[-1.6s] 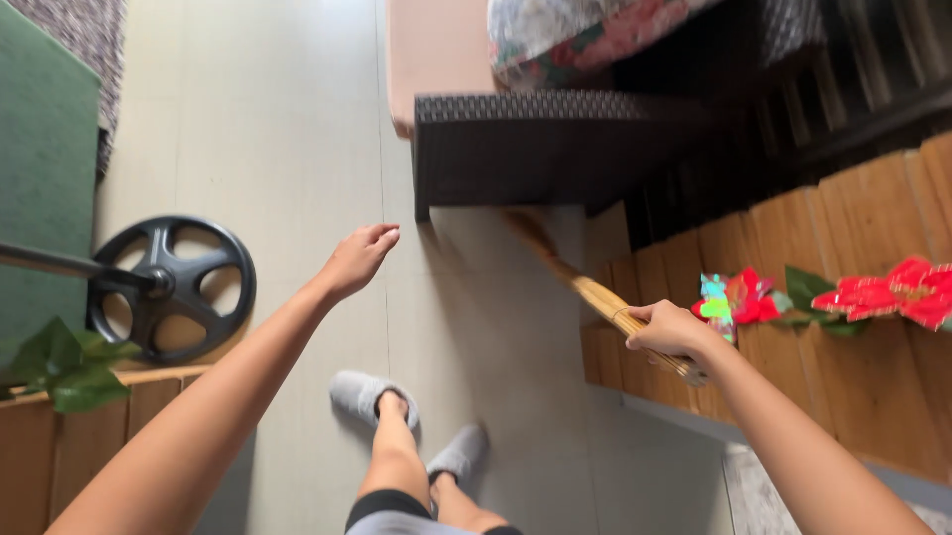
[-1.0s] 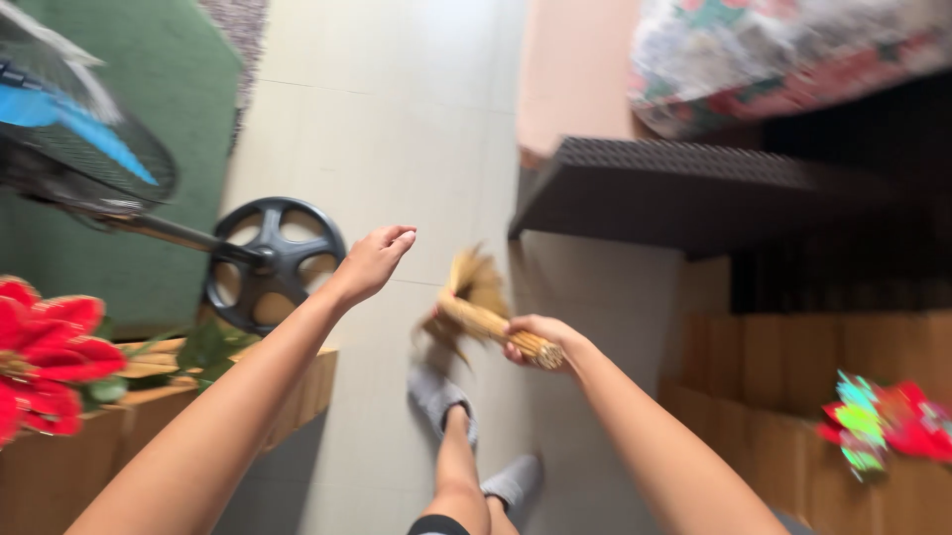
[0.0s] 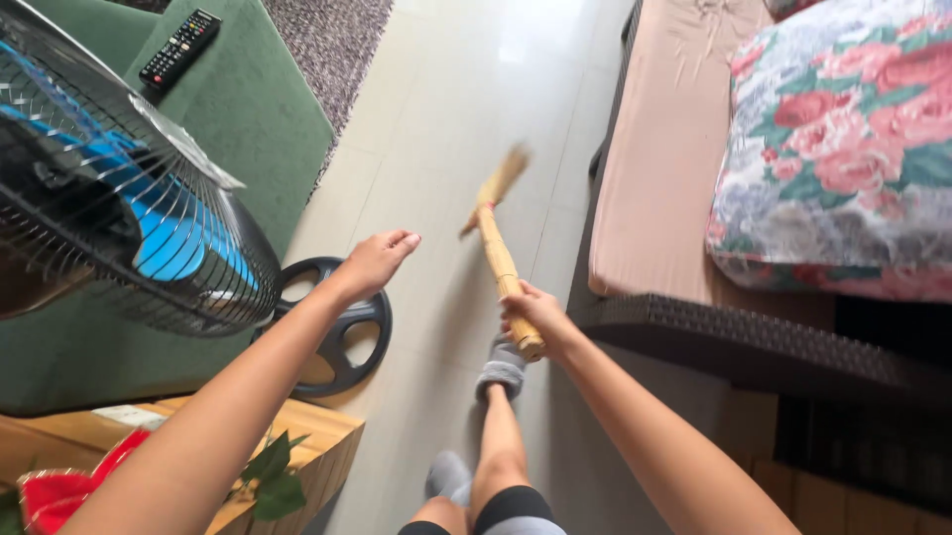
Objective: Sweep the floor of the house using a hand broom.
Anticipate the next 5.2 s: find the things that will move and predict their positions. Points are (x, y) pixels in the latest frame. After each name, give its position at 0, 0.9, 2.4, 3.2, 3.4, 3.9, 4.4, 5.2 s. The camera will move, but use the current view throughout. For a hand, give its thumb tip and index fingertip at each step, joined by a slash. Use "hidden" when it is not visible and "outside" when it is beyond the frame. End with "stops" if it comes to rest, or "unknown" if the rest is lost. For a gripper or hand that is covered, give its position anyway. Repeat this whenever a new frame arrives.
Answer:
straw hand broom: (497, 250) (503, 196) (483, 176) (471, 185) (488, 148) (448, 229) (460, 132) (468, 85)
left hand: (416, 240)/(414, 240) (395, 207)/(396, 215) (407, 180)/(406, 184) (382, 180)/(383, 185) (377, 175)/(380, 180) (374, 151)/(375, 156) (368, 135)/(371, 140) (354, 73)/(359, 82)
right hand: (504, 297)/(503, 286) (554, 250)/(540, 227) (543, 195)/(529, 192) (517, 207)/(520, 207) (511, 189)/(510, 185) (500, 231)/(494, 234) (506, 168)/(495, 161) (493, 142)/(487, 129)

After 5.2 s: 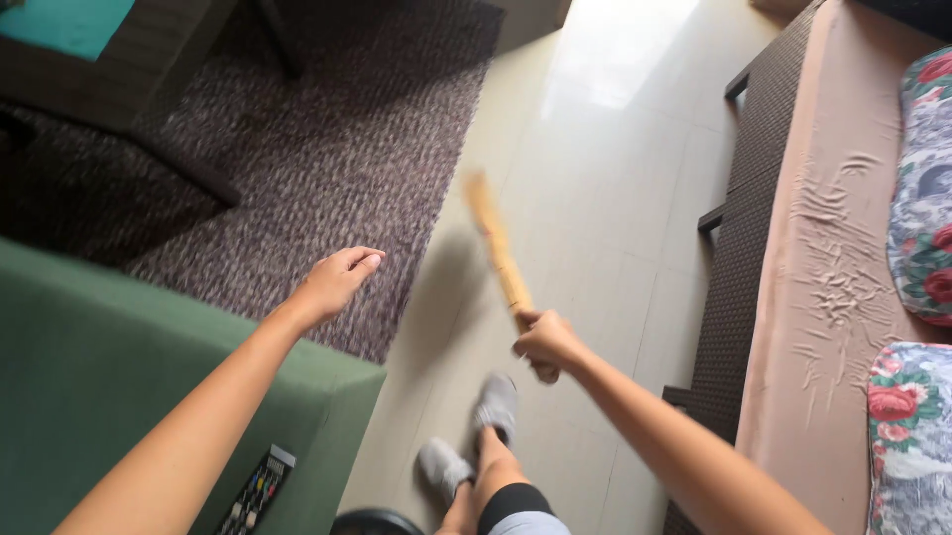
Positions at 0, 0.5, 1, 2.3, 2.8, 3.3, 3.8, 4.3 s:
straw hand broom: (504, 267) (540, 278) (530, 210) (601, 165) (614, 312) (597, 359) (614, 312) (619, 298)
left hand: (374, 259)/(377, 255) (443, 228)/(443, 226) (501, 178)/(497, 178) (586, 99)/(585, 109) (634, 166)/(632, 175) (637, 204)/(637, 211) (625, 197)/(625, 202) (632, 197)/(634, 202)
right hand: (522, 351)/(516, 318) (579, 335)/(574, 315) (580, 289)/(570, 260) (547, 248)/(578, 235) (537, 329)/(569, 343) (544, 351)/(546, 359) (548, 314)/(568, 329) (581, 294)/(581, 298)

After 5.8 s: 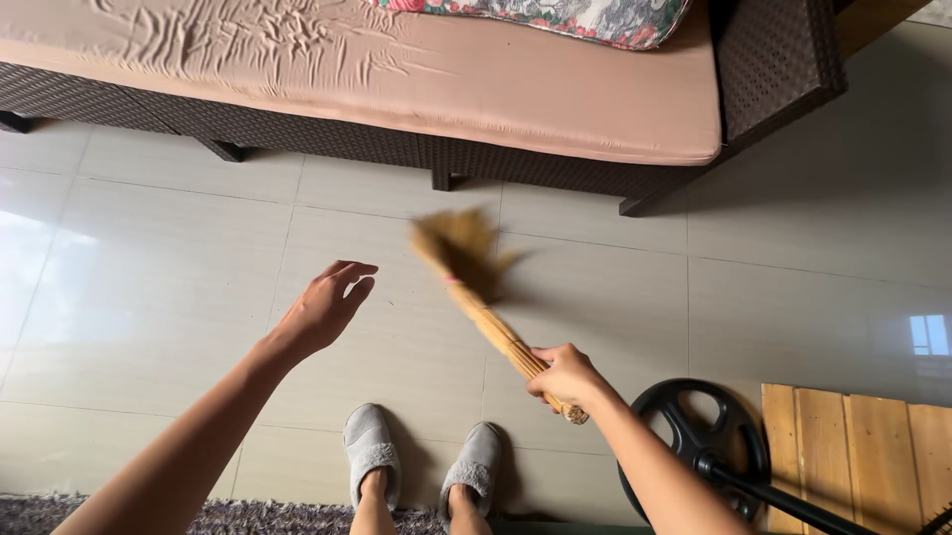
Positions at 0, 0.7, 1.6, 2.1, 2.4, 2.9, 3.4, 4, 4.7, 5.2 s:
straw hand broom: (480, 309) (516, 328) (472, 250) (408, 275) (481, 274) (424, 261) (433, 305) (455, 266) (422, 248) (434, 270)
left hand: (369, 280)/(374, 270) (310, 271)/(321, 258) (237, 313)/(249, 300) (202, 296)/(217, 284) (250, 282)/(261, 267) (251, 282)/(261, 270) (250, 264)/(261, 255) (263, 265)/(273, 257) (227, 305)/(241, 294) (205, 292)/(222, 284)
right hand: (535, 388)/(531, 352) (517, 386)/(521, 387) (498, 318)/(495, 290) (480, 357)/(478, 308) (493, 341)/(495, 330) (483, 352)/(481, 303) (442, 347)/(445, 356) (489, 324)/(478, 306) (467, 324)/(476, 283) (460, 345)/(468, 303)

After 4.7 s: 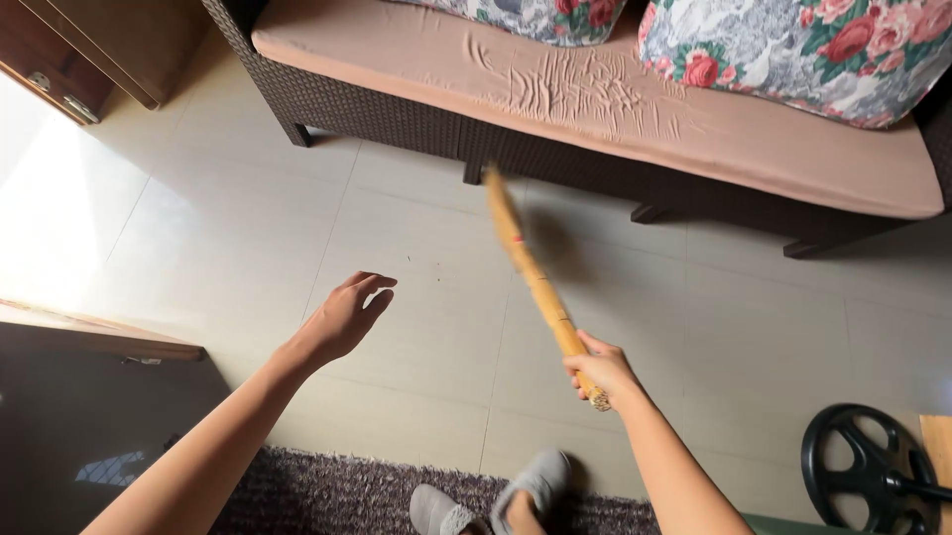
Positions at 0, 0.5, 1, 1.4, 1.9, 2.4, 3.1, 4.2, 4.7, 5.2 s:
straw hand broom: (538, 284) (536, 306) (520, 284) (500, 301) (554, 338) (589, 320) (511, 321) (484, 252) (533, 330) (437, 265)
left hand: (388, 292)/(393, 285) (374, 277)/(380, 273) (383, 261)/(389, 257) (396, 273)/(401, 271) (442, 264)/(444, 266) (453, 259)/(453, 260) (423, 271)/(425, 269) (402, 246)/(406, 244) (398, 219)/(400, 218) (349, 226)/(355, 225)
right hand: (567, 366)/(577, 329) (546, 383)/(558, 345) (532, 364)/(546, 324) (563, 388)/(561, 348) (563, 416)/(578, 381) (593, 400)/(608, 366) (572, 395)/(561, 366) (507, 343)/(517, 307) (487, 332)/(494, 336) (463, 290)/(456, 306)

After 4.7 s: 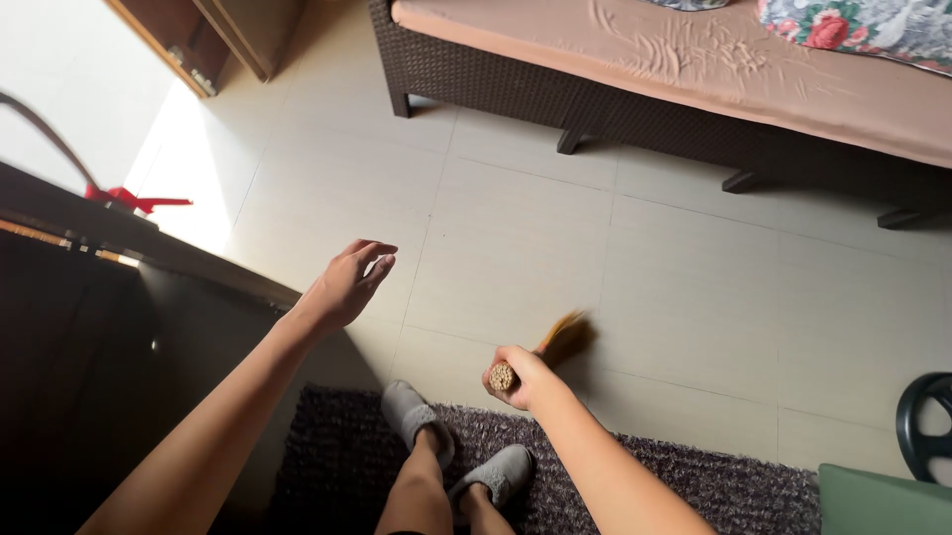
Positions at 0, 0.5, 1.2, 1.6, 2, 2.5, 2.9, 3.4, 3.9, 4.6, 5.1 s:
straw hand broom: (543, 351) (436, 297) (395, 386) (355, 353) (465, 290) (386, 297) (371, 332) (264, 420) (380, 456) (380, 453) (338, 366)
left hand: (392, 257)/(392, 253) (338, 271)/(343, 266) (250, 374)/(262, 363) (242, 362)/(255, 352) (234, 333)/(248, 329) (223, 324)/(240, 322) (193, 342)/(211, 338) (89, 525)/(67, 510) outside (217, 482)/(212, 467) (245, 421)/(241, 411)
right hand: (494, 359)/(502, 361) (468, 322)/(461, 338) (458, 418)/(456, 405) (458, 394)/(434, 356) (471, 334)/(478, 324) (442, 348)/(451, 311) (401, 361)/(408, 352) (368, 391)/(346, 363) (419, 408)/(415, 399) (441, 406)/(423, 394) (425, 333)/(395, 323)

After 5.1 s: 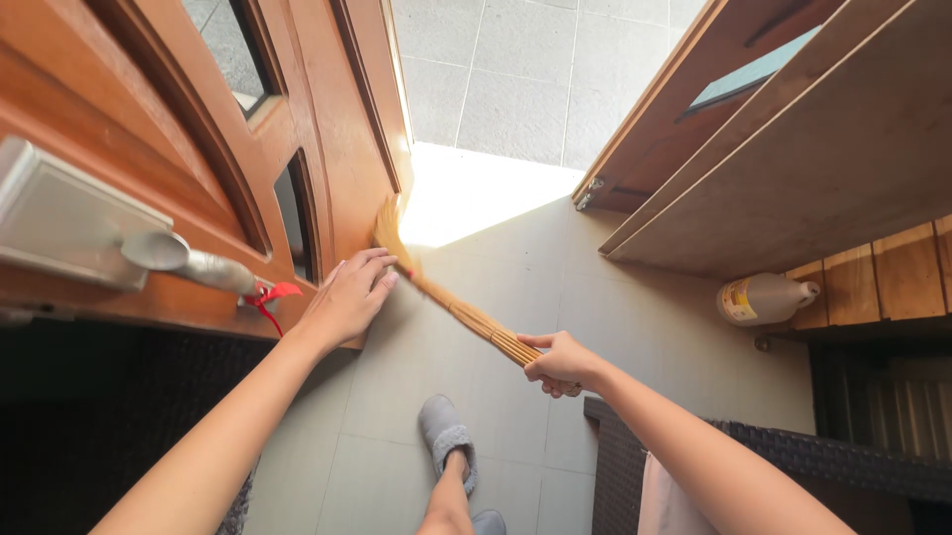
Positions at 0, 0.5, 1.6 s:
straw hand broom: (460, 309) (511, 233) (530, 258)
left hand: (391, 277)/(392, 261) (432, 214)/(431, 202) (451, 177)/(440, 172)
right hand: (533, 377)/(520, 335) (529, 294)/(541, 270) (596, 232)/(574, 229)

